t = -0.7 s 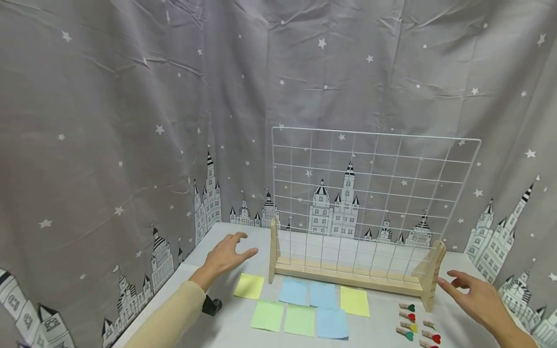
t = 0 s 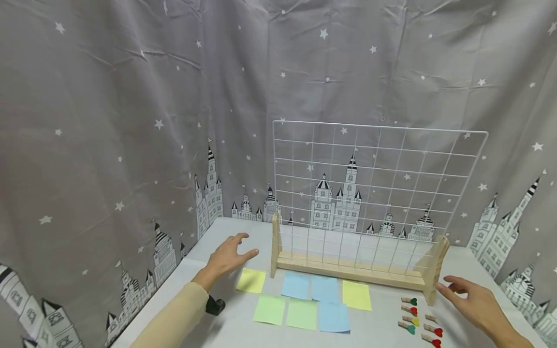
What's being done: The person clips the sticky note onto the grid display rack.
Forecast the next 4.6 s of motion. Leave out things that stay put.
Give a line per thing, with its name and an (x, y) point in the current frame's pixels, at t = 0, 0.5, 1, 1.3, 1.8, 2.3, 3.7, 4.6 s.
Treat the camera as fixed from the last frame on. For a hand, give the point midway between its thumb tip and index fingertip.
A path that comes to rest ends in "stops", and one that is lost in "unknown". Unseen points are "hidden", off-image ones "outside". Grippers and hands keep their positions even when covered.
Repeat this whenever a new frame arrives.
yellow sticky note: (251, 280) (251, 280) (251, 280) (251, 280) (251, 280) (253, 280) (255, 276) (260, 268)
left hand: (243, 242) (243, 247) (242, 253) (241, 257) (241, 261) (238, 269) (239, 262) (242, 256)
right hand: (429, 280) (427, 286) (425, 293) (423, 298) (423, 299) (424, 301) (431, 299) (428, 304)

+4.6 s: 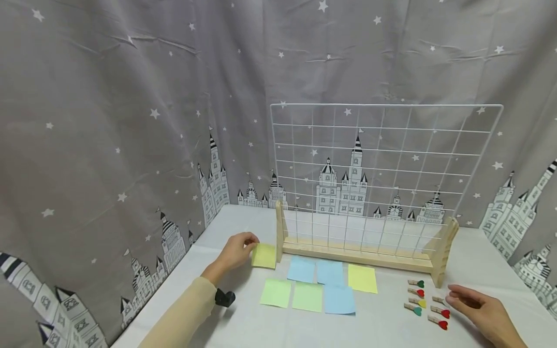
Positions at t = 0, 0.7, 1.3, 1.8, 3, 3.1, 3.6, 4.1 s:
yellow sticky note: (265, 255) (265, 251) (266, 247) (266, 246) (265, 245) (265, 244) (268, 242) (274, 240)
wooden clip with gray heart: (440, 301) (440, 301) (439, 302) (441, 297) (451, 290) (451, 290) (451, 277) (429, 260)
left hand: (247, 243) (247, 238) (249, 235) (248, 235) (247, 233) (248, 233) (251, 231) (256, 228)
right hand: (435, 289) (431, 297) (429, 301) (431, 297) (439, 285) (439, 284) (438, 270) (416, 252)

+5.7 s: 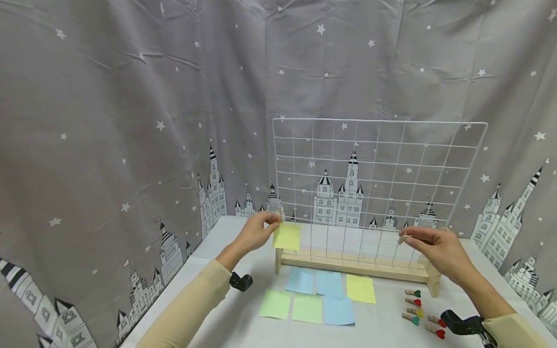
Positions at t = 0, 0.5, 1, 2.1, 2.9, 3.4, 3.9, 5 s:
yellow sticky note: (287, 236) (290, 232) (296, 230) (306, 222) (310, 213) (312, 207) (319, 198) (321, 184)
wooden clip with gray heart: (402, 239) (396, 232) (385, 227) (364, 209) (345, 198) (338, 195) (328, 189) (324, 174)
left hand: (270, 223) (274, 219) (279, 217) (288, 209) (291, 199) (293, 193) (301, 185) (301, 170)
right hand: (391, 235) (385, 227) (374, 220) (354, 206) (336, 194) (329, 190) (319, 185) (315, 170)

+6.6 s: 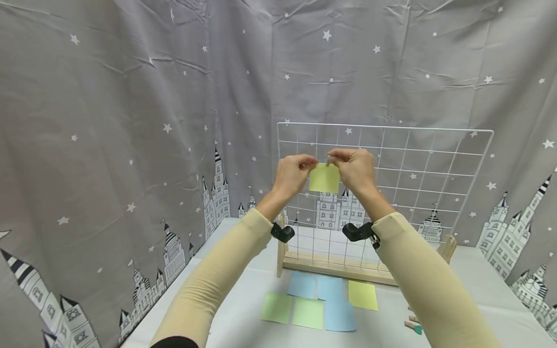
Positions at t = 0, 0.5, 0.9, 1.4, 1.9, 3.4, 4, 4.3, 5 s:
left hand: (306, 164) (305, 164) (305, 164) (305, 164) (305, 165) (297, 171) (295, 177) (292, 180) (283, 192)
right hand: (318, 157) (316, 157) (314, 157) (313, 156) (314, 155) (323, 162) (336, 170) (343, 178) (360, 194)

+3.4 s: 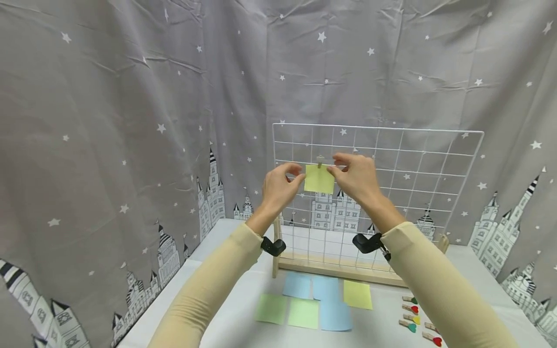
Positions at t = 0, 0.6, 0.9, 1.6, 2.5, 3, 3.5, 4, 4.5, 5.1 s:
left hand: (293, 172) (291, 177) (288, 180) (279, 193) (271, 217) (266, 227) (263, 237) (262, 245) (262, 252) (261, 262)
right hand: (319, 163) (331, 170) (338, 178) (355, 194) (377, 217) (381, 226) (387, 237) (393, 246) (397, 255) (405, 267)

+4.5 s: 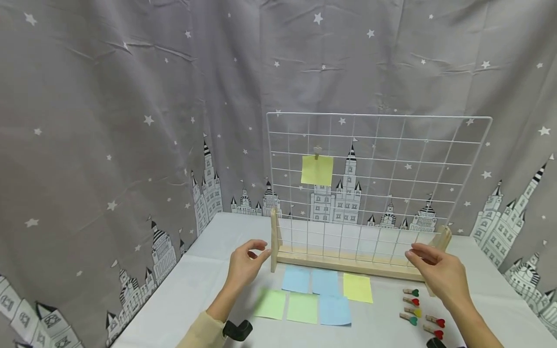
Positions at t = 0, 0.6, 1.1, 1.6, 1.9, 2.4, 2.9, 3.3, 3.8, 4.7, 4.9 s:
left hand: (259, 247) (258, 258) (256, 263) (255, 269) (256, 271) (255, 271) (255, 273) (256, 277) (258, 281) (257, 290) (256, 288)
right hand: (398, 249) (406, 262) (411, 269) (417, 279) (420, 286) (423, 293) (422, 298) (422, 302) (422, 308) (424, 315) (424, 315)

